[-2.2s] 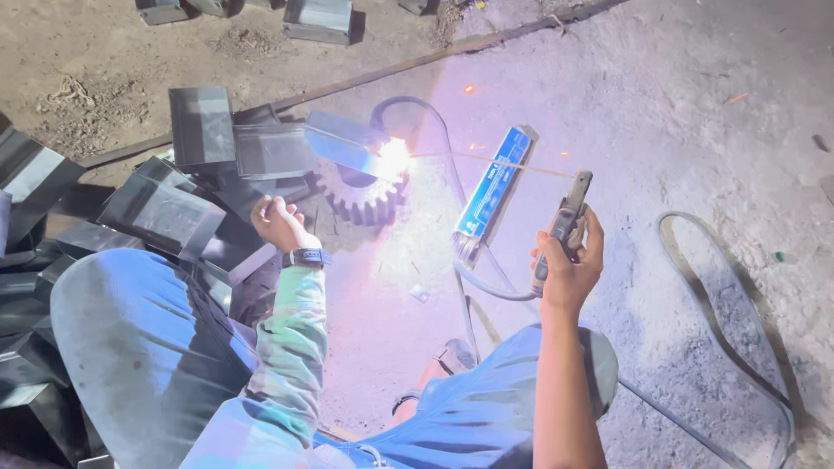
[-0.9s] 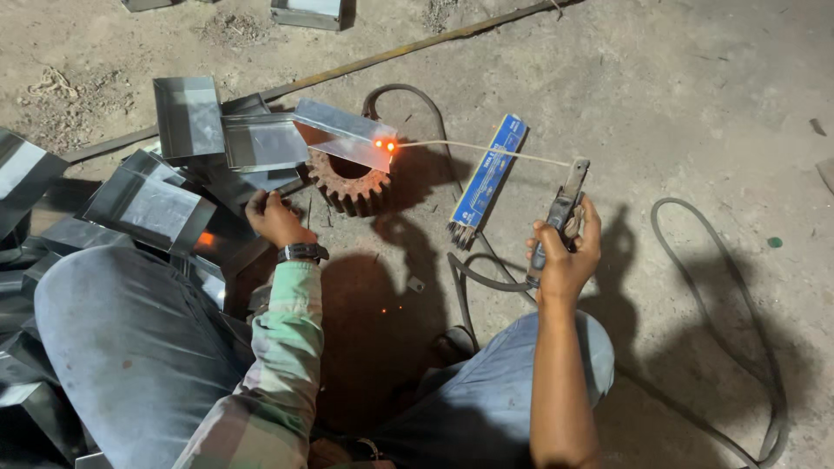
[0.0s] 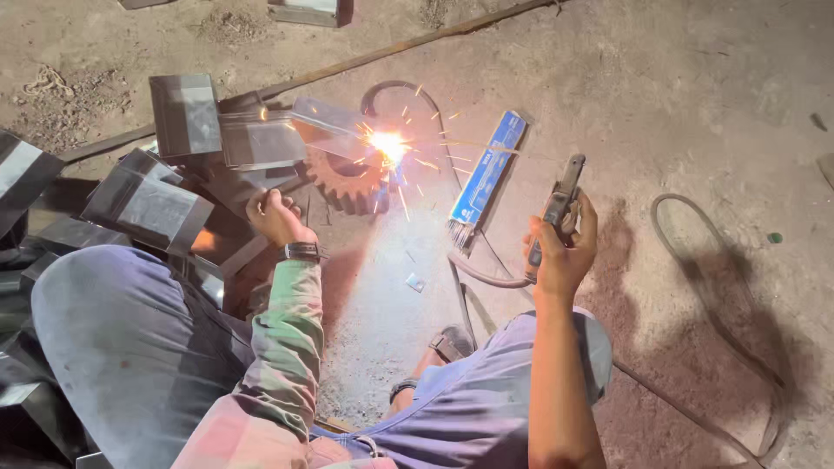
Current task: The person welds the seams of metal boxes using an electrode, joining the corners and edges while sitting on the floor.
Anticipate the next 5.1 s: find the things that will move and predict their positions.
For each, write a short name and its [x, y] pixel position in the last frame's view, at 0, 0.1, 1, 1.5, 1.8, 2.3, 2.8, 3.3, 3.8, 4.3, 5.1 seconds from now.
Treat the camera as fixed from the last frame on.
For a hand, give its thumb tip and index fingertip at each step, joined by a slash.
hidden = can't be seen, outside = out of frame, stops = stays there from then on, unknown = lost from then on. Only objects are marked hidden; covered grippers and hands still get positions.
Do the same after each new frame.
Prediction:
open sheet-metal box: [339, 132] [339, 132] [335, 154] stops
left hand: [276, 194]/[264, 191] [280, 188]/[269, 186] [355, 141]/[359, 135] [289, 136]/[288, 132] [253, 159]/[254, 157] [252, 154]/[253, 168] [254, 162]/[253, 169] [257, 158]/[257, 156] [252, 155]/[253, 154] [253, 155]/[254, 155] [263, 154]/[262, 156]

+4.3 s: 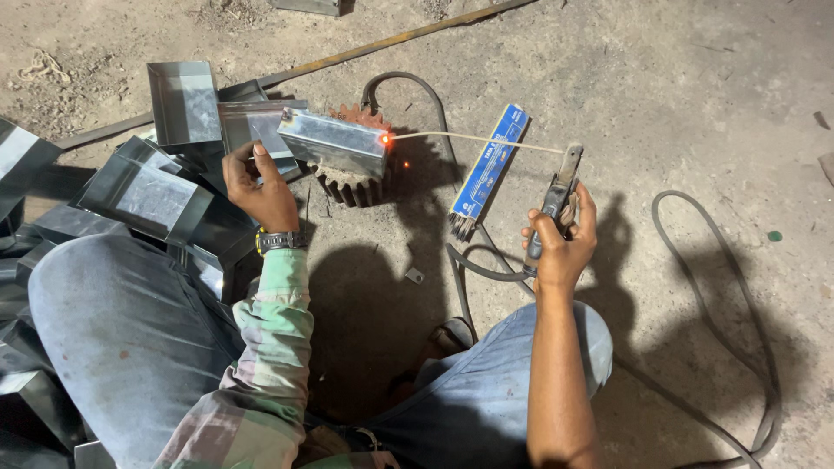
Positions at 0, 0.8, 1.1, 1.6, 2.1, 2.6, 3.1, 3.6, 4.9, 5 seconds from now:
electrode holder with welding rod: [555, 199] [555, 202] [583, 203] [580, 199] [576, 199] [566, 200] [559, 199] stops
open sheet-metal box: [332, 142] [332, 142] [335, 144] [340, 159] [344, 174] [341, 126] stops
left hand: [258, 146]/[260, 147] [268, 146]/[267, 148] [331, 137]/[319, 123] [341, 183]/[347, 178] [340, 140]/[340, 147] [334, 119]/[336, 126] [293, 174]/[286, 173] [270, 184]/[261, 182] stops
right hand: [535, 216]/[571, 181] [535, 215]/[566, 184] [565, 210]/[602, 184] [559, 212]/[597, 185] [556, 209]/[592, 182] [547, 212]/[582, 182] [539, 212]/[579, 179] [536, 213]/[577, 180] [535, 216]/[570, 182] [534, 215]/[568, 181]

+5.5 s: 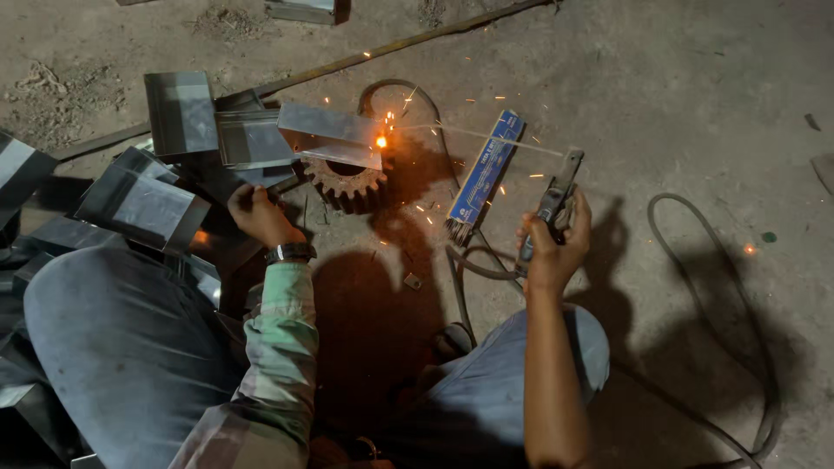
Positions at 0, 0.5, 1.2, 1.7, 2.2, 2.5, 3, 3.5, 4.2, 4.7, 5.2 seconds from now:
electrode holder with welding rod: [551, 205] [536, 214] [527, 212] [528, 194] [529, 191] [532, 195] [532, 193] [533, 195] [530, 195] stops
open sheet-metal box: [331, 135] [302, 136] [295, 155] [306, 148] [318, 154] [319, 153] [315, 151] stops
left hand: [259, 187]/[249, 187] [271, 120]/[268, 118] [315, 144]/[317, 142] [313, 146]/[314, 139] [276, 140]/[278, 134] [264, 136]/[266, 132] [268, 135]/[268, 129] [248, 130]/[248, 127] [245, 131]/[246, 127] [249, 131]/[249, 146] [249, 133]/[248, 133]
right hand: [529, 217]/[567, 186] [514, 222]/[557, 195] [506, 223]/[544, 196] [508, 206]/[549, 174] [508, 205]/[550, 171] [511, 208]/[552, 175] [514, 208]/[557, 175] [516, 211]/[553, 175] [510, 211]/[546, 177] [509, 215]/[543, 180] [503, 213]/[535, 176]

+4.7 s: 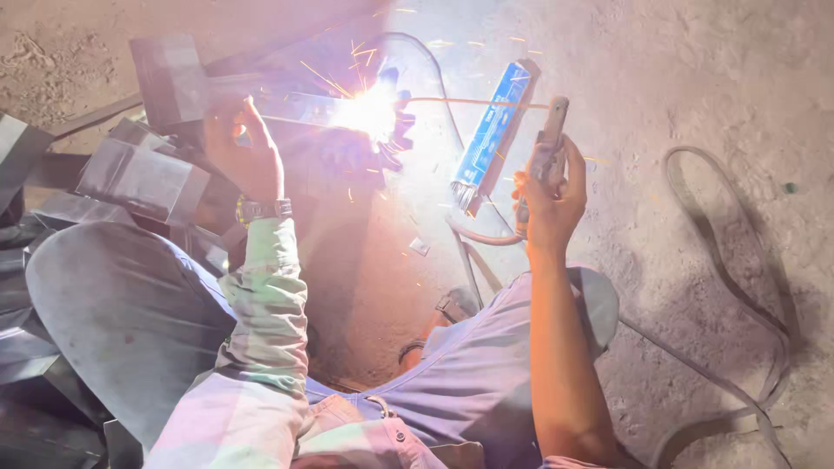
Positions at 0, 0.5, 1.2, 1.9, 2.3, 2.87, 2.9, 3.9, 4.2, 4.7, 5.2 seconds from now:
electrode holder with welding rod: [543, 159] [539, 159] [547, 156] [534, 152] [552, 151] [604, 173] [609, 175] [601, 193] [595, 180] [587, 160] [578, 162]
open sheet-metal box: [313, 120] [313, 120] [313, 120] [313, 120] [313, 120] [341, 110] [339, 105] outside outside stops
open sheet-metal box: [171, 81] [171, 81] [171, 81] [171, 81] [171, 81] [171, 81] [171, 81] [189, 76] [193, 75] [186, 81] [242, 85]
left hand: [248, 103]/[249, 119] [248, 105]/[247, 106] [276, 77]/[273, 70] [240, 80]/[230, 92] [278, 91]/[263, 76] [305, 125]/[310, 98] [307, 122]/[309, 93] outside [239, 65]/[223, 58] [234, 112]/[224, 109] [245, 72]/[239, 75]
right hand: [521, 178]/[557, 140] [515, 176]/[548, 136] [524, 173]/[563, 137] [512, 176]/[547, 134] [528, 170]/[575, 134] [583, 180]/[627, 158] [587, 182]/[631, 161] [598, 186]/[615, 177] [590, 179]/[602, 167] [583, 157]/[587, 150] [564, 165]/[594, 142]

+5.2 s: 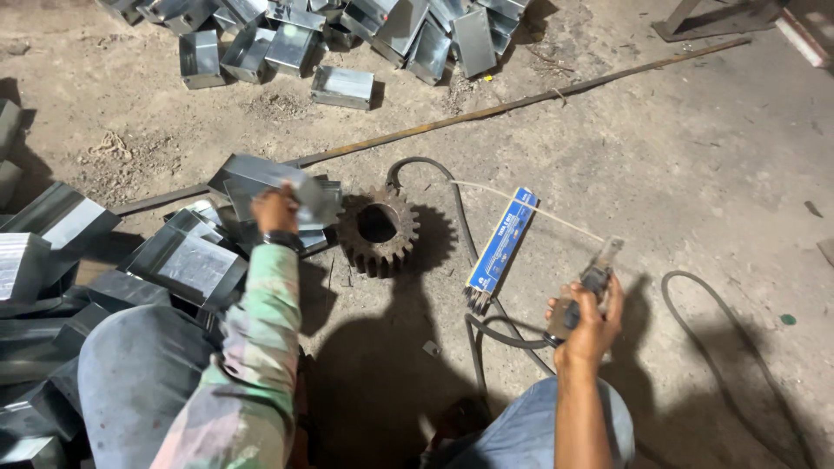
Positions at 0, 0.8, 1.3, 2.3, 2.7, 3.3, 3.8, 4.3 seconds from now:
electrode holder with welding rod: [590, 287] [575, 287] [575, 288] [568, 281] [572, 283] [585, 284] stops
open sheet-metal box: [280, 195] [374, 214] [374, 214] [374, 214] [374, 214] [374, 214] [374, 214] [365, 211]
left hand: [282, 181]/[276, 183] [338, 247]/[328, 244] [300, 261]/[288, 258] [300, 262]/[290, 260] [303, 264]/[290, 262] [316, 256]/[310, 256] [324, 259]/[320, 258] [349, 195]/[337, 194]
right hand: [577, 289]/[604, 268] [557, 300]/[592, 270] [555, 301]/[593, 270] [549, 296]/[589, 265] [550, 300]/[585, 266] [562, 298]/[600, 267] stops

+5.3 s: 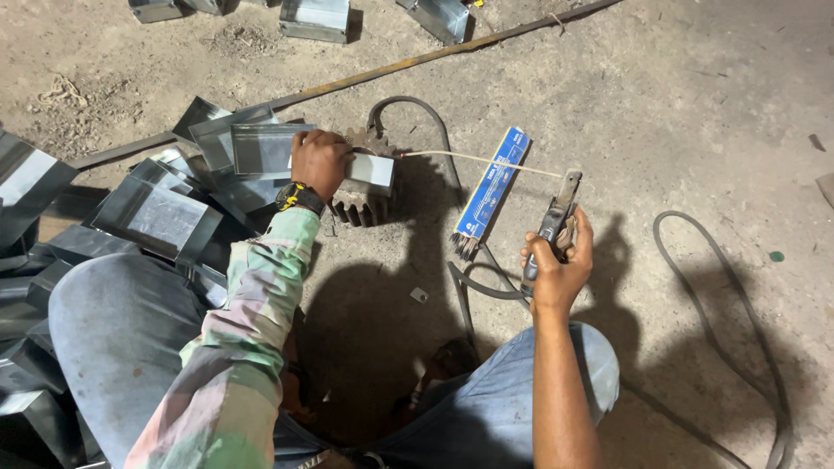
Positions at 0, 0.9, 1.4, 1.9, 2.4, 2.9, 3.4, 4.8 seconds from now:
open sheet-metal box: [343, 171] [345, 167] [349, 165] [349, 165] [349, 165] [349, 165] [343, 165] [348, 147]
left hand: [351, 156]/[350, 153] [293, 125]/[295, 115] [279, 125]/[283, 112] [280, 124]/[283, 112] [283, 120]/[288, 110] [285, 121]/[287, 112] [325, 137]/[313, 118] [338, 134]/[341, 134]
right hand: [532, 238]/[571, 206] [529, 237]/[566, 205] [526, 238]/[564, 205] [525, 234]/[559, 201] [538, 232]/[580, 202] [523, 231]/[556, 196] [544, 226]/[583, 197] [526, 226]/[564, 195]

